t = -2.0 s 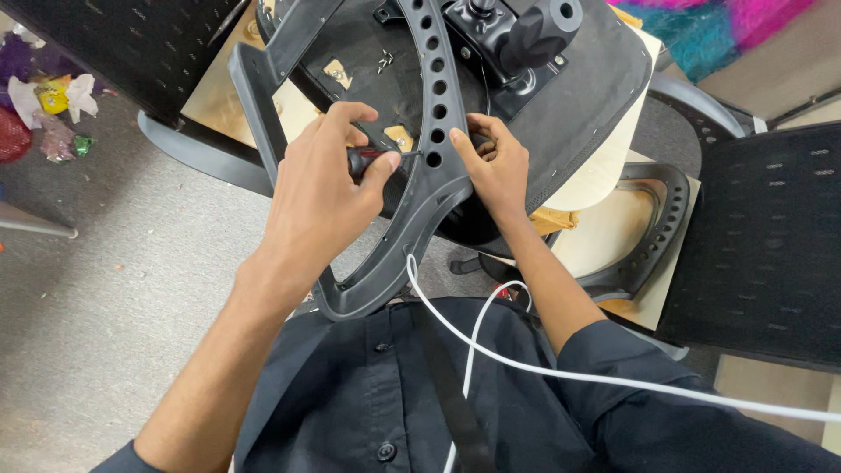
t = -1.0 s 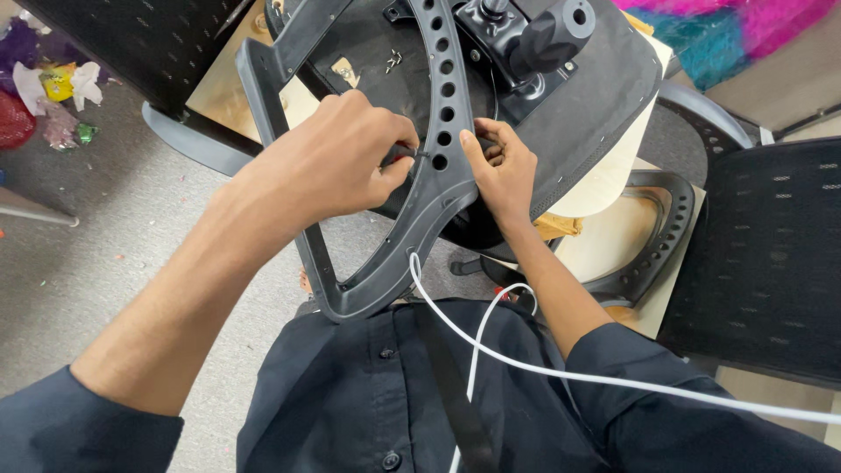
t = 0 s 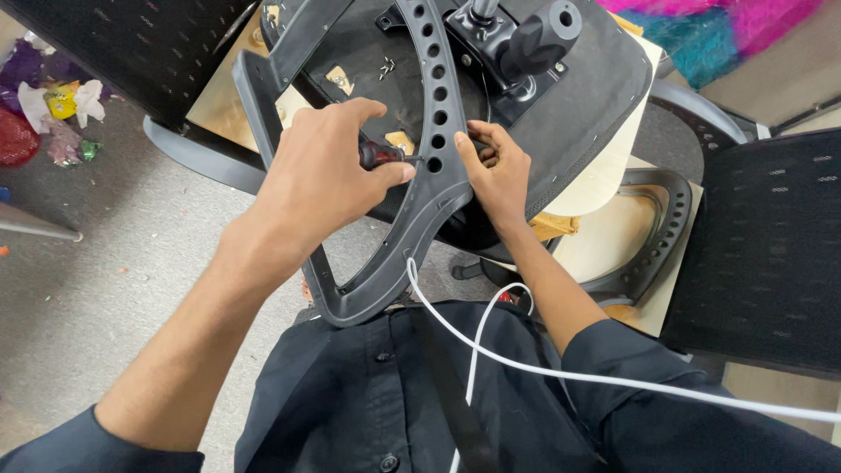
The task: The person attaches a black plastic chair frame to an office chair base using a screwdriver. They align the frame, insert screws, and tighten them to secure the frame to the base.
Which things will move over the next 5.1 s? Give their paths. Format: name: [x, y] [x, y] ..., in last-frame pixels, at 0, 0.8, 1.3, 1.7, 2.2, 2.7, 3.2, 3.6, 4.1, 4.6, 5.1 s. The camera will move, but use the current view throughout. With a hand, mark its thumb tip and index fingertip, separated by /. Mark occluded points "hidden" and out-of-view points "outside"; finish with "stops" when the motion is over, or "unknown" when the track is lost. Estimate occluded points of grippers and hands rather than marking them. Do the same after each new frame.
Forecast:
red and black screwdriver: [378, 155] [382, 149] [384, 158] [389, 163] [388, 143] [387, 144] [395, 141] [383, 134] stops
left hand: [404, 167]/[380, 106] [404, 143]/[387, 142] [415, 174]/[401, 140] [393, 178]/[403, 146] [412, 144]/[379, 144] [408, 164]/[387, 113] [401, 153]/[397, 130] [420, 145]/[376, 129] [399, 157]/[380, 88] [415, 150]/[381, 108] [400, 155]/[383, 62]

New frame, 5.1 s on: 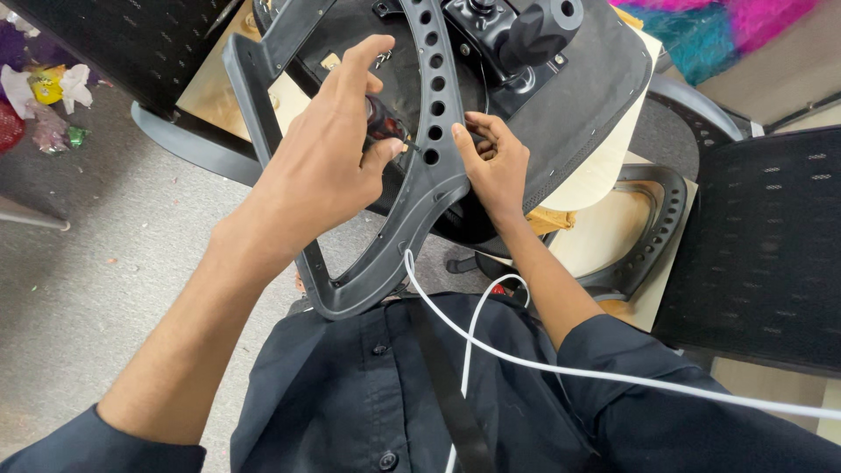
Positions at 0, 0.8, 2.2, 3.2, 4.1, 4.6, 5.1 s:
left hand: [398, 143]/[383, 44] [419, 144]/[382, 117] [397, 135]/[392, 107] [404, 137]/[372, 101] [393, 133]/[367, 103] [410, 117]/[354, 114] [388, 103]/[318, 139]

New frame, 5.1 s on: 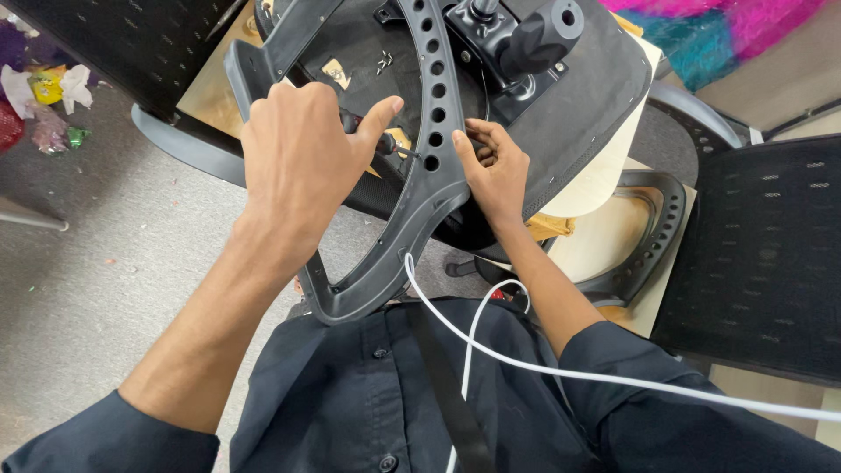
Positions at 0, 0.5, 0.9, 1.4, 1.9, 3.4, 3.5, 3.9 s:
black plastic armrest frame with holes: [436, 146] [436, 144] [436, 145] [436, 144] [436, 145] [419, 131] [418, 134] [424, 140]
red and black screwdriver: [372, 135] [370, 141] [369, 142] [380, 140] [399, 150] [436, 139] [443, 139] [442, 148]
small metal screw: [417, 156] [415, 155] [414, 157] [417, 157] hidden [402, 145] [399, 146] [395, 151]
left hand: [391, 111]/[321, 145] [377, 160]/[371, 88] [386, 144]/[364, 124] [422, 129]/[378, 132] [418, 162]/[399, 76] [420, 175]/[387, 125] [404, 165]/[377, 135] [403, 191]/[387, 160]
right hand: [457, 134]/[467, 122] [458, 133]/[468, 122] [458, 134]/[469, 121] [458, 134]/[469, 121] [458, 133]/[469, 121] [421, 156]/[432, 113] [428, 152]/[436, 109] [415, 154]/[427, 119]

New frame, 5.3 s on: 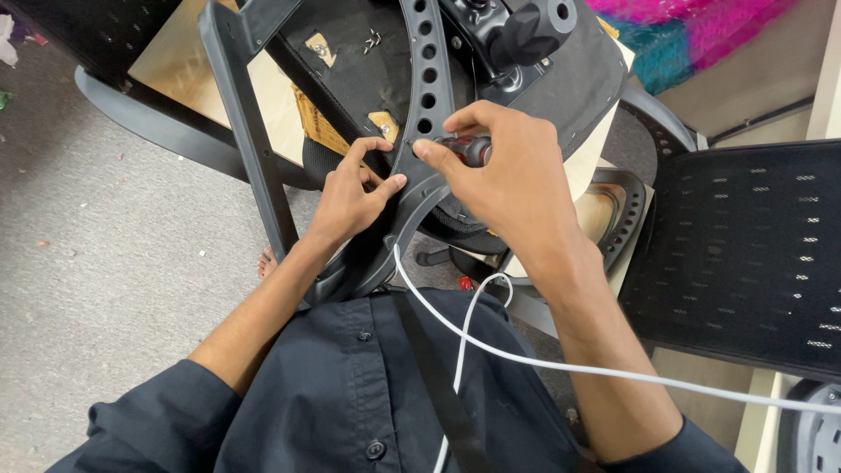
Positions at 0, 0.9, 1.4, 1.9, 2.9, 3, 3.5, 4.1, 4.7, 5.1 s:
red and black screwdriver: [464, 148] [467, 148] [466, 159] [502, 151] [443, 157] [444, 157] [444, 156] [445, 155] [450, 156] [453, 158]
left hand: [402, 182]/[384, 149] [402, 180]/[385, 146] [406, 178]/[397, 128] [414, 149]/[403, 136] [404, 141]/[397, 141] [398, 140]/[394, 138] [364, 61]/[353, 60] [354, 40]/[351, 38] [286, 120]/[281, 107] [284, 185]/[262, 156]
right hand: [421, 146]/[451, 128] [441, 147]/[464, 125] [463, 155]/[475, 134] [521, 146]/[523, 140] [476, 168]/[467, 166] [476, 168]/[468, 166] [474, 168]/[467, 167] [473, 171]/[466, 169] [484, 171]/[473, 166] [485, 173]/[478, 170]

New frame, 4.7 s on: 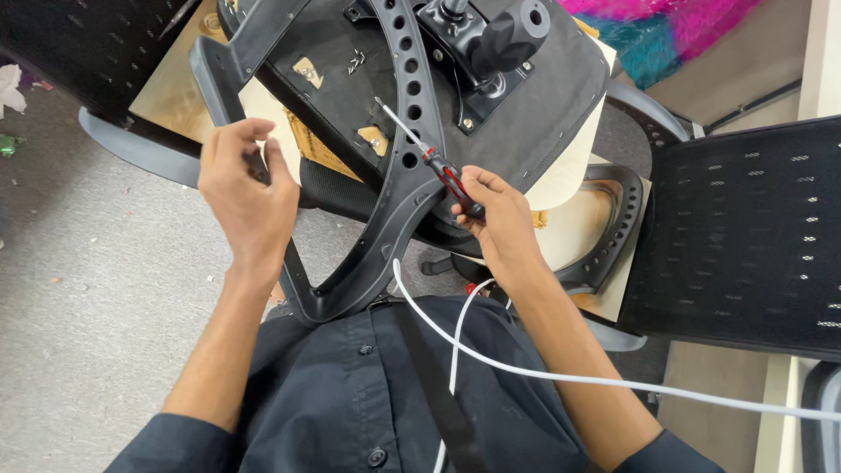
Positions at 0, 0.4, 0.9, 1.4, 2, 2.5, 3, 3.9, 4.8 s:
black plastic armrest frame with holes: [415, 142] [415, 145] [409, 150] [378, 194] [345, 238] [340, 235] [313, 233] [303, 231] [315, 246]
red and black screwdriver: [436, 164] [439, 166] [441, 163] [451, 139] [442, 134] [478, 139] [501, 193] [510, 251] [506, 227]
left hand: [275, 144]/[270, 132] [279, 206]/[256, 180] [267, 222]/[260, 170] [198, 205]/[225, 142] [166, 168]/[218, 127] [224, 90]/[281, 89] [256, 82]/[296, 58] [283, 74]/[311, 53] [215, 166]/[151, 109]
right hand: [470, 176]/[459, 172] [471, 177]/[464, 175] [475, 175]/[469, 173] [491, 157]/[488, 153] [480, 150]/[483, 141] [511, 164]/[518, 154] [509, 197]/[526, 185] [479, 207]/[503, 210] [481, 193]/[506, 222]

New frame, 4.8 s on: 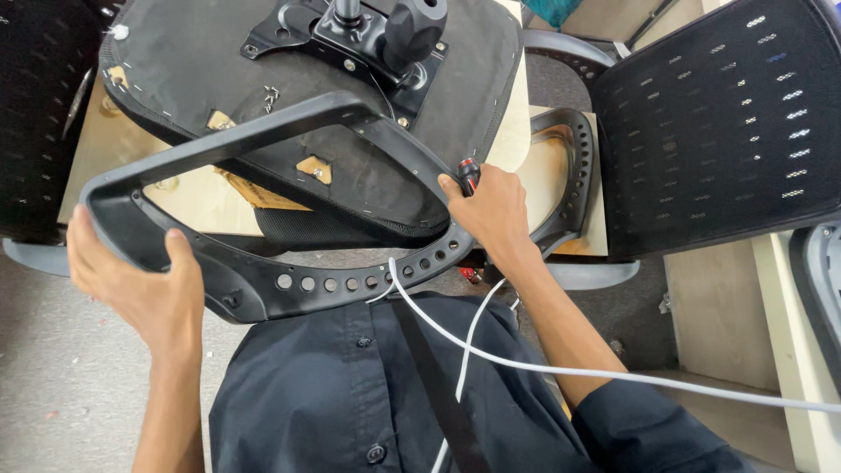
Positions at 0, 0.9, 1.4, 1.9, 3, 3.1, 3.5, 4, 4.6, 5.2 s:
black plastic armrest frame with holes: [304, 285] [241, 210] [253, 195] stops
red and black screwdriver: [478, 204] [483, 222] [478, 227] [484, 215] [337, 136] [337, 133] [327, 139] stops
left hand: [177, 244]/[92, 212] [172, 163]/[169, 150] [257, 192]/[224, 176] [330, 229]/[335, 232] [345, 245]/[333, 227] [345, 245]/[332, 227] [346, 245]/[331, 228] [340, 241]/[335, 233] stops
right hand: [443, 179]/[476, 199] [442, 182]/[470, 213] [442, 188]/[465, 222] [445, 188]/[474, 193] [320, 123]/[325, 89] [320, 121]/[326, 86] [306, 132]/[317, 103] [297, 130]/[299, 86] [292, 141]/[296, 106] [306, 151]/[305, 103]

